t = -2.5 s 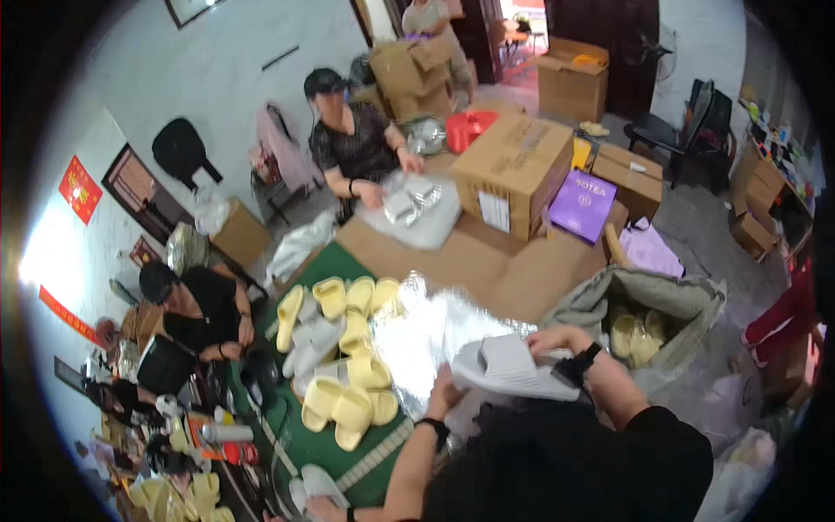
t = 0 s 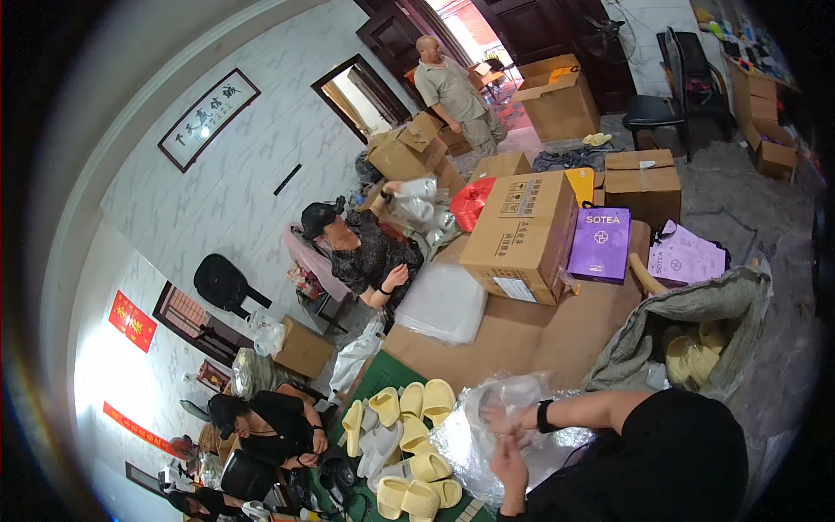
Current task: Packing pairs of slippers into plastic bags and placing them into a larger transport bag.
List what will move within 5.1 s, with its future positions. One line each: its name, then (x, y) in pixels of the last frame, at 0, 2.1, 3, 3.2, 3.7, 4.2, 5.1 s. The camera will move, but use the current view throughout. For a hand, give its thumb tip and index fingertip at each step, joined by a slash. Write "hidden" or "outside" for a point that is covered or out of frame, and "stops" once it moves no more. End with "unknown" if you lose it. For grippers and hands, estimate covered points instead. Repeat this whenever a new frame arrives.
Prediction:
pair of light grey slippers: (509, 407) (504, 357) (513, 324) (502, 340) stops
pair of yellow slippers: (407, 499) (407, 499) (407, 499) (407, 499) (407, 499) (404, 501) (430, 459)
clear plastic bag: (502, 418) (505, 360) (519, 326) (506, 342) stops
left hand: (514, 436)/(515, 425) (547, 481)/(542, 465) (546, 464)/(545, 447) (543, 475)/(542, 459) (431, 495)/(409, 506) (419, 487)/(398, 496) (454, 447)/(451, 443)
right hand: (497, 463)/(491, 462) (543, 341)/(542, 349) (541, 327)/(541, 332) (528, 341)/(529, 347) (556, 462)/(538, 442) (556, 472)/(540, 460) (560, 464)/(548, 460)

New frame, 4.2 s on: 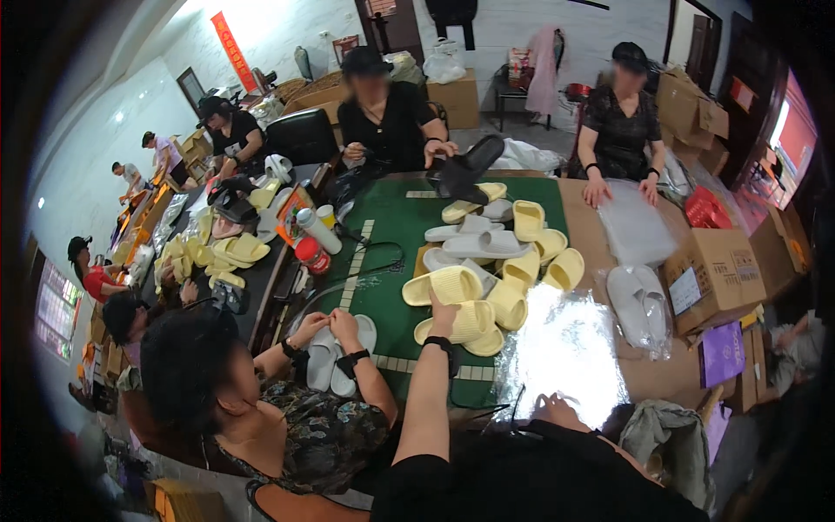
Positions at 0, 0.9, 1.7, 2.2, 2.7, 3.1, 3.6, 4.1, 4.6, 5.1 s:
pair of yellow slippers: (447, 303) (559, 315) (598, 354) (588, 356) (612, 367) (591, 423) (582, 419) (595, 412) (609, 407) (614, 385)
clear plastic bag: hidden hidden hidden hidden hidden (566, 344) (560, 361) (573, 354) (597, 358) (612, 384)
left hand: (460, 304)/(432, 287) (559, 322)/(560, 316) (532, 412)/(532, 391) (531, 385)/(542, 366) (538, 373)/(543, 350) (538, 372)/(540, 357) (531, 366)/(533, 364) (559, 370)/(561, 365) (591, 388)/(598, 382) (611, 424)/(622, 421)
right hand: (538, 420)/(542, 398) (547, 418)/(544, 404) (569, 386)/(578, 367) (566, 354)/(570, 349) (596, 371)/(592, 363) (575, 421)/(571, 423) (572, 415)/(561, 414) (589, 406)/(585, 398) (601, 400)/(602, 399) (594, 379)/(596, 374)

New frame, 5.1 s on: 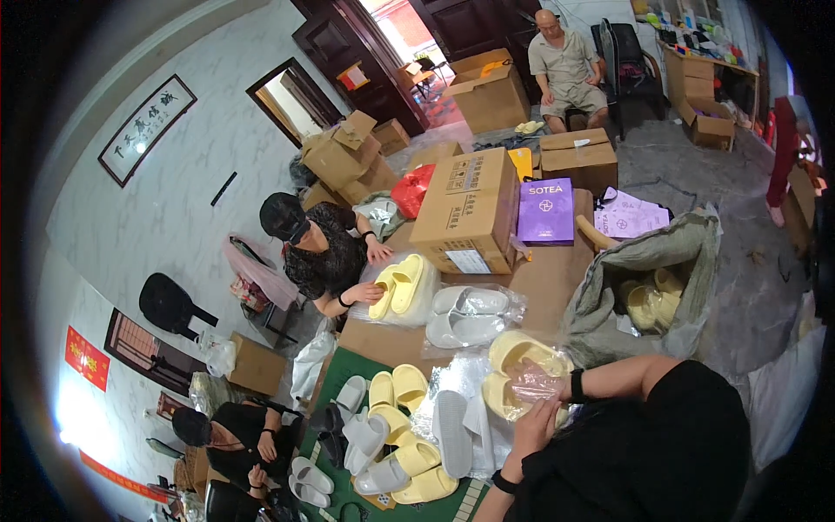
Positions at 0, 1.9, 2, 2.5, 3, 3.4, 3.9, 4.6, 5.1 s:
pair of yellow slippers: (527, 378) (463, 299) stops
pair of light grey slippers: (466, 432) (479, 421) (479, 419) (473, 430) (479, 409) (507, 393) (507, 401) (505, 405) (514, 356)
clear plastic bag: (526, 378) (472, 302) stops
left hand: (555, 405)/(556, 393) (478, 449)/(446, 452) (478, 450)/(446, 453) (462, 454)/(455, 457) (489, 437)/(496, 426) (536, 440)/(527, 429) (534, 450)/(525, 437) (542, 441)/(531, 429) (515, 435)/(504, 433)
right hand: (516, 394)/(513, 389) (504, 345)/(499, 332) (512, 355)/(506, 345) (504, 425)/(487, 423) (505, 389)/(497, 373) (524, 369)/(515, 360) (505, 420)/(503, 417) (514, 412)/(501, 406) (530, 364)/(519, 356)

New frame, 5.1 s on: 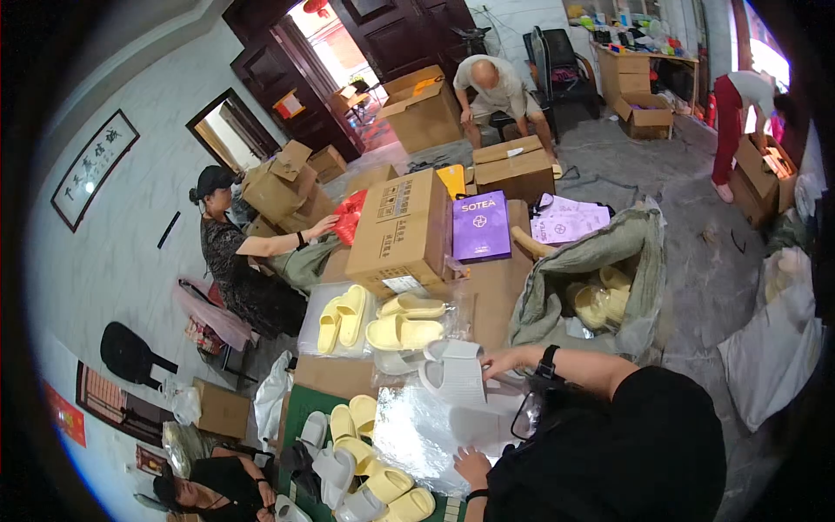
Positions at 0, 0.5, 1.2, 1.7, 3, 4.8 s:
pair of light grey slippers: (463, 376) (465, 371) (496, 422) (486, 413) (449, 431) (393, 338)
clear plastic bag: (437, 431) (438, 431) (434, 431) (429, 424) (445, 421) (408, 332)
left hand: (482, 450)/(470, 448) (471, 451)/(470, 456) (455, 446)/(453, 445) (441, 434)/(439, 434) (468, 423)/(466, 425) (506, 446)/(500, 436)
right hand: (481, 382)/(469, 375) (476, 359)/(468, 357) (496, 417)/(495, 416) (485, 428)/(485, 422) (472, 430)/(470, 431) (436, 323)/(440, 324)

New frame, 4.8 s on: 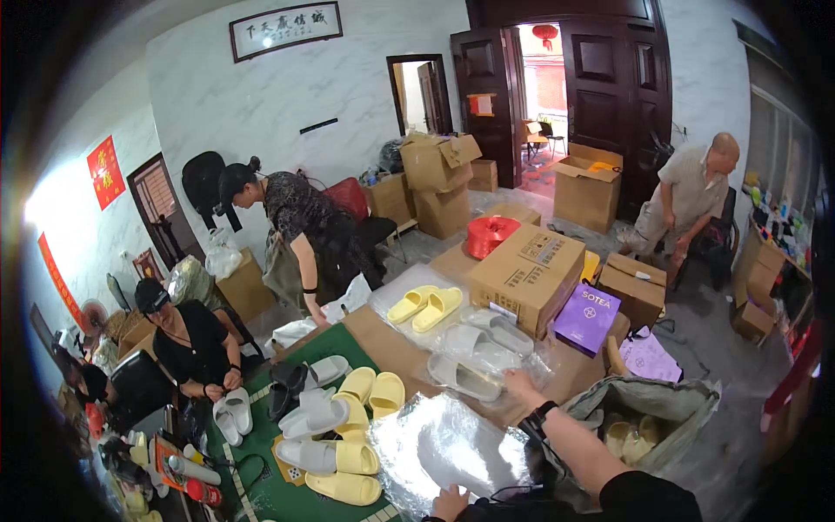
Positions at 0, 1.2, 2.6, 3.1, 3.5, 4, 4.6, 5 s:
pair of yellow slippers: hidden (341, 458) (426, 446) (445, 451) (446, 450) (460, 423) (511, 481) (487, 456)
clear plastic bag: hidden hidden hidden hidden (437, 465) (437, 465) (429, 452) (421, 442)
left hand: (465, 503)/(467, 491) (362, 466)/(330, 461) (435, 443)/(444, 436) (467, 517)/(475, 502) (471, 516)/(473, 501) (435, 486)/(436, 468) (448, 466)/(447, 459) (455, 467)/(451, 450)
right hand: (501, 368)/(501, 371) (486, 499)/(473, 492) (485, 498)/(472, 491) (453, 478)/(445, 458) (439, 464)/(442, 445) (480, 428)/(471, 418) (515, 479)/(512, 477) (491, 472)/(490, 467)

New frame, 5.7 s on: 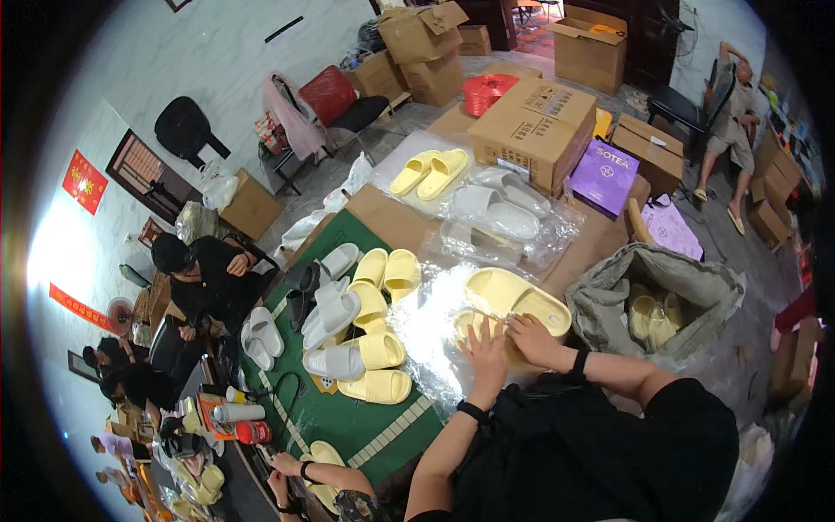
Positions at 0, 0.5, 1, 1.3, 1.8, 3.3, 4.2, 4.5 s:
pair of light grey slippers: (480, 244) (480, 244) (480, 244) (480, 244) (480, 244) (488, 227) (454, 285) (467, 274)
pair of yellow slippers: hidden hidden hidden hidden hidden (469, 300) (437, 334) (444, 312)
pair of yellow slippers: (511, 320) (451, 303) (485, 322) (441, 312) (449, 344) (507, 363) (495, 379) (499, 385)
clear plastic bag: (488, 249) (488, 249) (488, 249) (488, 249) (488, 249) (495, 226) (463, 287) (480, 279)
clear plastic bag: hidden hidden hidden hidden hidden (472, 305) (442, 337) (450, 316)
clear plastic bag: (470, 326) (456, 310) (481, 322) (447, 312) (451, 342) (511, 363) (497, 384) (501, 390)
left hand: (500, 343)/(499, 322) (484, 329)/(484, 318) (450, 314)/(456, 310) (404, 320)/(407, 315) (399, 344)/(403, 339) (463, 351)/(466, 345) (464, 334)/(469, 324) (476, 316)/(475, 306)
right hand: (517, 346)/(512, 332) (463, 325)/(453, 308) (518, 325)/(523, 321) (485, 311)/(476, 305) (519, 229)/(517, 221) (488, 257)/(496, 250) (481, 334)/(475, 307) (492, 314)/(481, 294)

